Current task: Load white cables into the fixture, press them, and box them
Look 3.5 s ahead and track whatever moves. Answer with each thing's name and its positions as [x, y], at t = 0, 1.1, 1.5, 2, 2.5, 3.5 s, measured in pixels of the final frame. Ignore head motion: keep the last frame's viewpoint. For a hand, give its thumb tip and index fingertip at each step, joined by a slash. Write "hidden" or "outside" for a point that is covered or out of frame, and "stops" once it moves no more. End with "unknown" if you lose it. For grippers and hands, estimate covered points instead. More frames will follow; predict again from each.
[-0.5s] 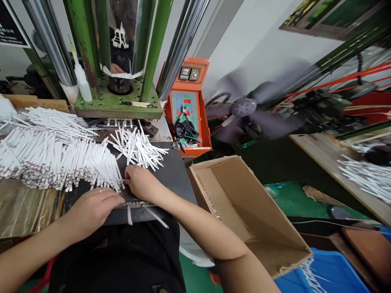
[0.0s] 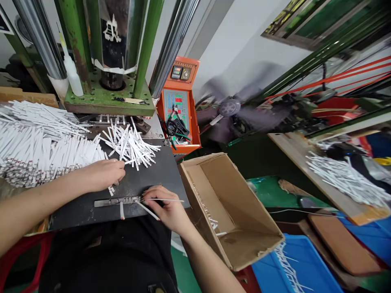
flat white cable: [166, 199] [153, 216] [147, 218] [141, 214] stops
flat white cable: hidden [93, 216] [108, 217] [100, 214] stops
left hand: [113, 177]/[114, 183] [109, 206]/[115, 208] [111, 205]/[117, 204] [90, 154]/[103, 148] [86, 94]/[98, 103] [129, 181]/[127, 180]
right hand: [149, 197]/[147, 202] [149, 200]/[145, 195] [137, 204]/[132, 198] [135, 139]/[130, 137] [124, 100]/[127, 95] [132, 172]/[134, 165]

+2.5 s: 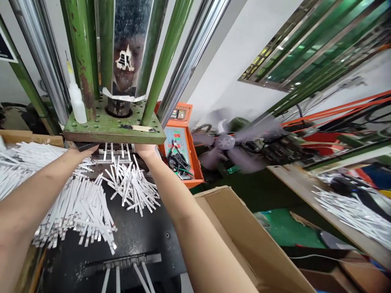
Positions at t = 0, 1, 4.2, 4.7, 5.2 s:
slotted metal fixture bar: hidden [137, 228] [159, 230] [159, 230] [149, 268]
left hand: [95, 135]/[105, 142] [136, 234]/[133, 232] outside outside unknown
right hand: [131, 140]/[133, 135] [140, 225]/[142, 215] [167, 266]/[165, 255] outside/[159, 290] [162, 269]/[157, 265]

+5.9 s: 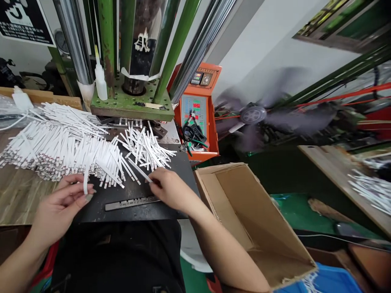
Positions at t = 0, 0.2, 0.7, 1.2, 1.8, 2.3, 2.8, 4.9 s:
slotted metal fixture bar: [133, 203] [139, 201] [142, 203] [141, 203] [131, 206] [138, 204] [135, 207] [129, 208]
flat white cable: [86, 178] [106, 210] [135, 215] [130, 213] stops
flat white cable: [139, 169] [170, 187] [161, 213] [150, 215] stops
flat white cable: hidden hidden hidden [169, 212] [162, 211] [167, 217] [159, 222] [152, 221]
flat white cable: hidden hidden hidden hidden hidden [98, 232] [118, 223] [116, 223]
left hand: [91, 197]/[93, 188] [124, 202]/[126, 206] [132, 205]/[134, 213] [128, 203]/[137, 206] [137, 185]/[137, 189] [120, 205]/[122, 209] [117, 206]/[119, 216] unknown
right hand: [152, 183]/[148, 186] [153, 188]/[150, 190] [151, 208]/[146, 212] [158, 203]/[150, 205] [152, 205]/[151, 204] [158, 202]/[155, 198] [153, 203]/[149, 204] [149, 113]/[146, 112]

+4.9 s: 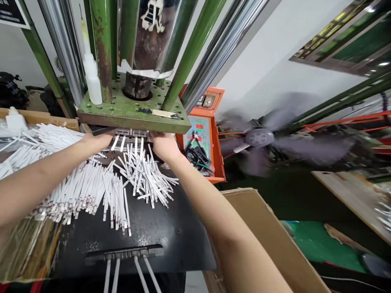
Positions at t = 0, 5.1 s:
slotted metal fixture bar: [131, 133] [165, 218]
right hand: [151, 137]/[148, 135] [173, 253]/[169, 262]

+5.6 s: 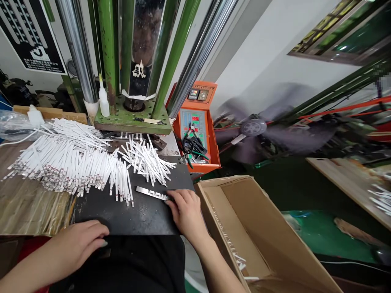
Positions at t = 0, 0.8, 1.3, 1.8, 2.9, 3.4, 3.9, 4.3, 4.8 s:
slotted metal fixture bar: [161, 196] [127, 220] [131, 216] [132, 214] [132, 214] [135, 214] [138, 214] [136, 213] [130, 213]
flat white cable: hidden hidden hidden hidden [105, 190] [122, 215] [121, 218] [129, 231] [129, 229]
flat white cable: hidden hidden hidden [129, 167] [157, 196] [158, 225] [146, 223] stops
flat white cable: hidden hidden hidden hidden hidden [130, 218] [132, 220] [135, 225] [102, 214]
flat white cable: hidden hidden hidden hidden hidden [160, 222] [172, 218] [169, 225] [166, 237]
flat white cable: hidden hidden hidden hidden hidden hidden [166, 220] [165, 226] [154, 235]
left hand: [97, 244]/[104, 242] [112, 224]/[117, 217] [113, 220]/[116, 215] [120, 211]/[123, 202] [112, 194]/[116, 195] [126, 213]/[131, 214] [128, 214]/[132, 215] [127, 219]/[134, 217] [99, 204]/[109, 205]
right hand: [175, 202]/[171, 197] [141, 216]/[140, 218] [127, 184]/[131, 186] [131, 182]/[131, 183] [149, 192]/[143, 194] [147, 211]/[142, 216] [156, 211]/[150, 213] [155, 214]/[147, 216] [157, 220]/[146, 219]

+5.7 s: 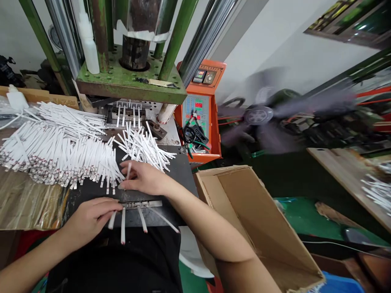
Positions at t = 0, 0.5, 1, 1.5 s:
slotted metal fixture bar: [130, 105] [133, 111] [135, 116] [175, 178]
flat white cable: [139, 118] [145, 120] [151, 121] hidden

